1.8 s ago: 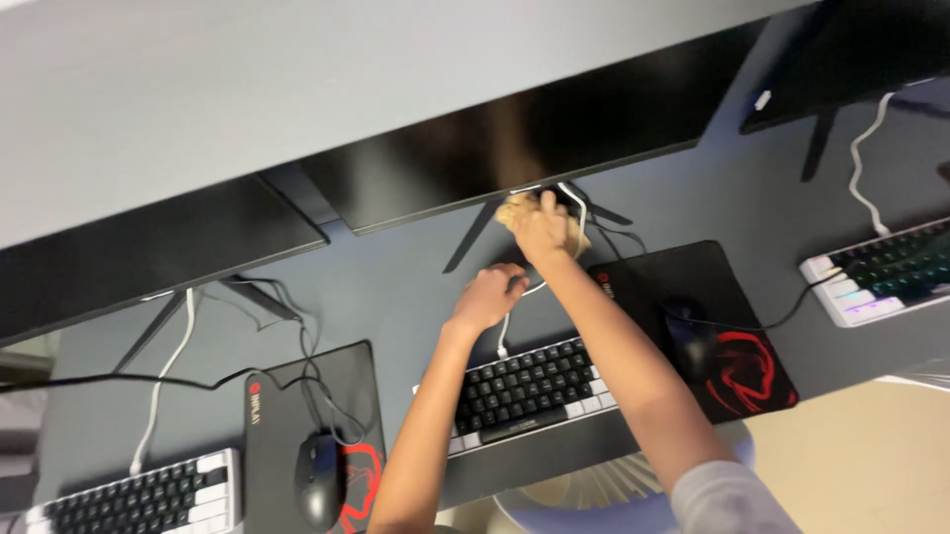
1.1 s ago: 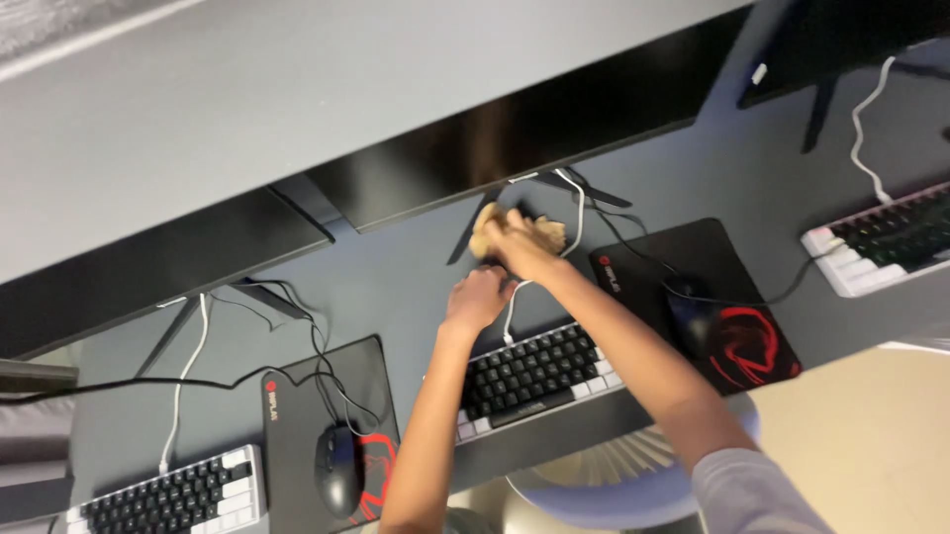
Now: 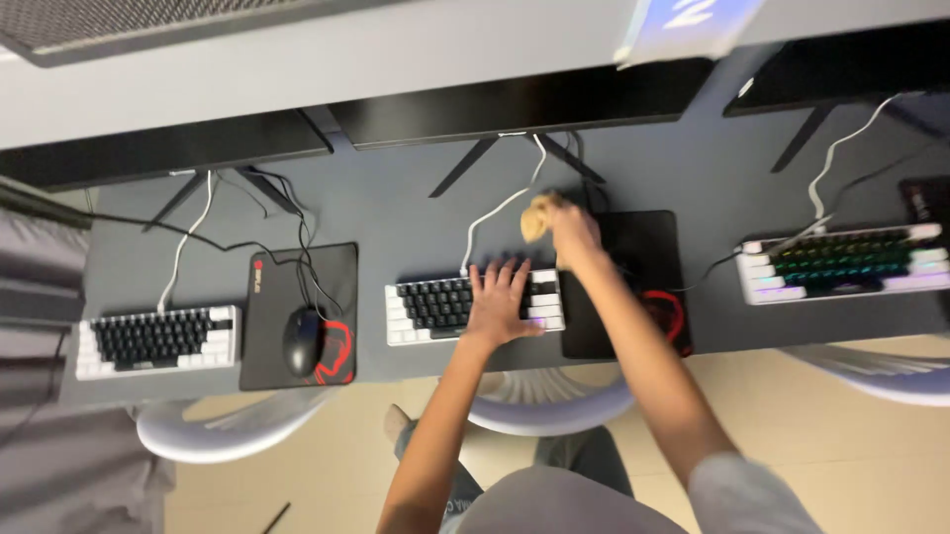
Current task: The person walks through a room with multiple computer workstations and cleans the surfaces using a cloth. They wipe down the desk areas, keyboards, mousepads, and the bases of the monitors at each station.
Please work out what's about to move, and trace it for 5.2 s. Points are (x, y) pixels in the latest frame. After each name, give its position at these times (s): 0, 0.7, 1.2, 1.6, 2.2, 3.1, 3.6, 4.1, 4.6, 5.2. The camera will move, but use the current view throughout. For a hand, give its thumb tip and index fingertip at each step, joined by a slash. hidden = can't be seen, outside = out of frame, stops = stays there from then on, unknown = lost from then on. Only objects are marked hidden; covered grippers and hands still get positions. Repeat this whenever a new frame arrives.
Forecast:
tan cleaning cloth: (542, 218) (570, 314) (598, 332) (708, 321) (693, 321) (682, 312) (682, 310) (674, 315) (589, 246) (602, 249)
black mousepad with red logo: (631, 282) (631, 282) (631, 282) (623, 285) (633, 284) (653, 275) (641, 266) (621, 267) (569, 284) (581, 267)
black wired mouse: (622, 285) (622, 285) (622, 285) (622, 285) (634, 286) (654, 283) (649, 278) hidden hidden hidden
left hand: (542, 332)/(528, 260) (520, 342)/(525, 270) (539, 338)/(532, 275) (607, 358)/(572, 320) (613, 316)/(586, 303) (655, 306)/(620, 270) (675, 293)/(641, 281) (624, 292)/(611, 292) (576, 313)/(564, 315) (586, 296)/(573, 293)
right hand: (556, 231)/(548, 218) (573, 301)/(572, 288) (610, 318)/(606, 307) (712, 320)/(720, 312) (694, 305)/(715, 288) (687, 296)/(687, 288) (689, 291)/(667, 293) (695, 313)/(689, 289) (580, 254)/(573, 225) (589, 265)/(587, 225)

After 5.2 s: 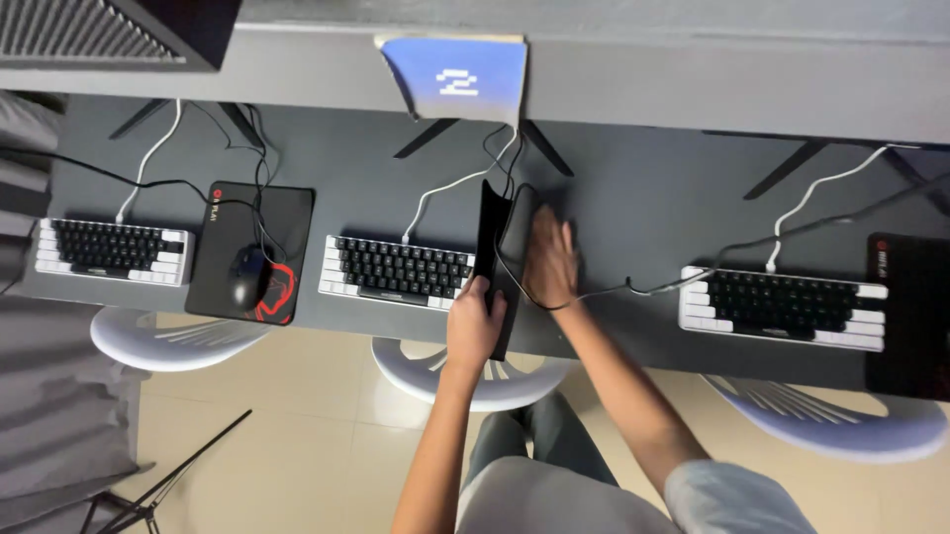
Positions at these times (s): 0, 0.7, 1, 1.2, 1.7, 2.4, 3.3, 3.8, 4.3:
tan cleaning cloth: (546, 245) (616, 224) (587, 285) (597, 340) (617, 322) (610, 374) (617, 372) stops
black mousepad with red logo: (503, 264) (523, 279) (527, 283) (540, 280) (549, 266) (550, 277) stops
left hand: (500, 294)/(490, 288) (525, 309)/(515, 302) (534, 311)/(524, 305) (546, 309)/(536, 302) (558, 298)/(548, 289) (492, 340)/(487, 327) (492, 344)/(483, 338) stops
right hand: (530, 258)/(536, 217) (603, 230)/(609, 195) (571, 297)/(576, 261) (579, 352)/(574, 321) (620, 323)/(626, 299) (596, 333)/(606, 333) (607, 340)/(617, 337) stops

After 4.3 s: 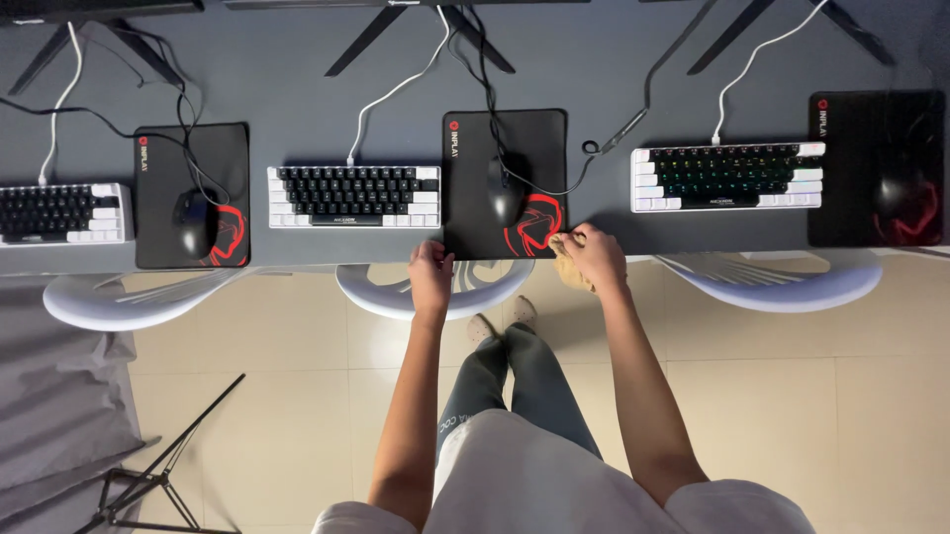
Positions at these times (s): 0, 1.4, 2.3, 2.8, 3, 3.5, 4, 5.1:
tan cleaning cloth: (574, 263) (511, 54) outside (601, 77) (697, 32) (710, 24) (721, 17) (601, 150)
left hand: (452, 255)/(443, 250) (521, 100)/(504, 78) (575, 129)/(551, 93) (616, 109)/(597, 66) (636, 113)/(619, 72) (660, 107)/(642, 64) (660, 106)/(649, 67) (581, 223)/(572, 194)
right hand: (563, 235)/(574, 233) (506, 70)/(499, 49) (621, 26)/outside (606, 101)/(603, 67) (682, 53)/(662, 27) (688, 17)/outside (703, 24)/(708, 3) (592, 179)/(603, 140)

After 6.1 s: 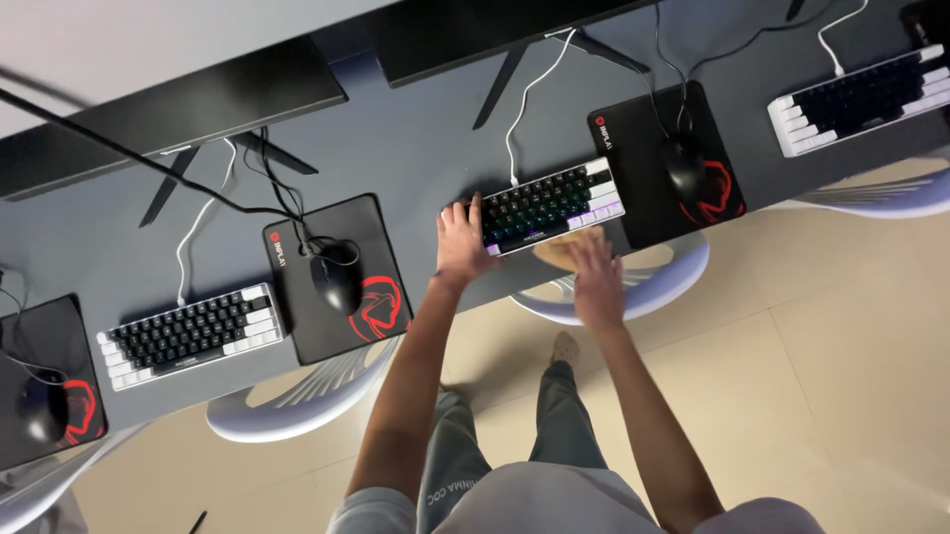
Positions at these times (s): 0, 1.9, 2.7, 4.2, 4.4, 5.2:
tan cleaning cloth: (570, 249) (489, 143) (530, 57) (618, 85) (697, 122) (746, 184)
black and white backlit keyboard: (546, 208) (482, 216) (491, 228) stops
left hand: (501, 259)/(475, 191) (449, 278)/(408, 223) (551, 188)/(527, 149) (732, 189)/(703, 150) (723, 186)/(701, 151) (726, 170)/(678, 150)
right hand: (578, 275)/(572, 243) (498, 156)/(483, 127) (542, 66)/(532, 42) (638, 100)/(627, 79) (721, 125)/(714, 97) (764, 158)/(764, 154)

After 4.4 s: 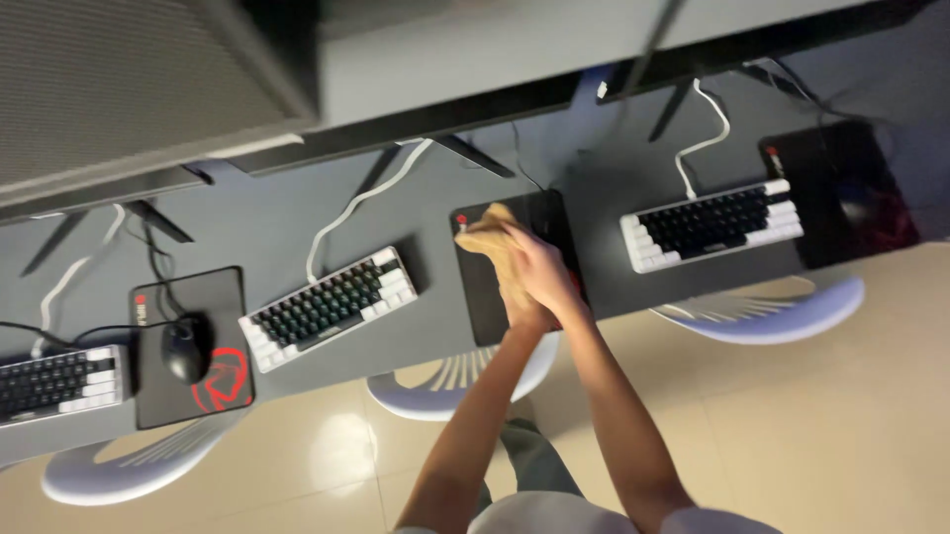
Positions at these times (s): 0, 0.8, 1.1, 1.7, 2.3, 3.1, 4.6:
tan cleaning cloth: (493, 242) (585, 291) (579, 284) (579, 287) (554, 288) (567, 293) (468, 313)
black mousepad with red logo: (520, 267) (520, 271) (517, 268) (520, 268) (522, 265) (525, 254) (403, 297)
left hand: (556, 292)/(533, 259) (536, 284)/(487, 262) (536, 267)/(501, 255) (495, 284)/(460, 277) (513, 286)/(504, 256) (546, 285)/(535, 268) (392, 324)/(388, 327)
right hand: (514, 247)/(509, 222) (599, 270)/(604, 265) (593, 269)/(601, 260) (593, 273)/(602, 257) (567, 274)/(573, 276) (582, 266)/(568, 257) (441, 323)/(428, 304)

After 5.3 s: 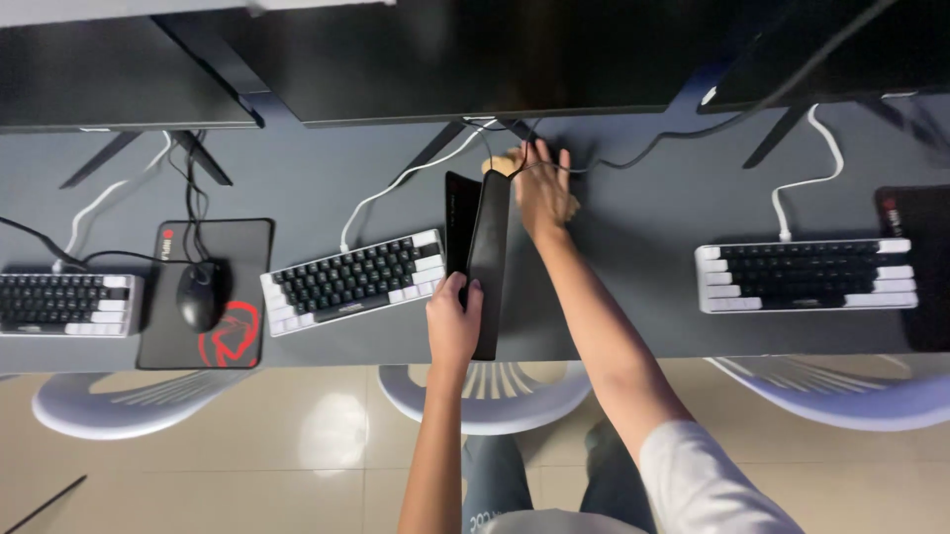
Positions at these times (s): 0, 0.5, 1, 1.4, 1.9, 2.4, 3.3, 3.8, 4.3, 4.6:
tan cleaning cloth: (528, 175) (615, 268) (572, 200) (585, 330) (620, 246) (629, 293) (619, 334) (626, 286) (645, 352) (641, 357)
black mousepad with red logo: (478, 260) (522, 276) (530, 273) (546, 278) (575, 260) (580, 288) (581, 298) (567, 263) (570, 273) (571, 273)
black wired mouse: hidden hidden hidden hidden hidden hidden (581, 314) (579, 278) (578, 285) (577, 287)
left hand: (474, 279)/(466, 280) (524, 297)/(516, 301) (533, 294)/(523, 296) (550, 296)/(540, 301) (580, 279)/(570, 286) (580, 321)/(572, 323) (541, 311)/(538, 281) (530, 280)/(528, 254) (514, 332)/(505, 314) (511, 335)/(503, 316)
right hand: (518, 180)/(515, 152) (605, 279)/(609, 249) (565, 228)/(550, 206) (569, 339)/(565, 308) (627, 256)/(619, 228) (646, 305)/(637, 277) (615, 309)/(632, 318) (626, 264)/(630, 265) (636, 329)/(640, 323) (634, 333)/(642, 332)

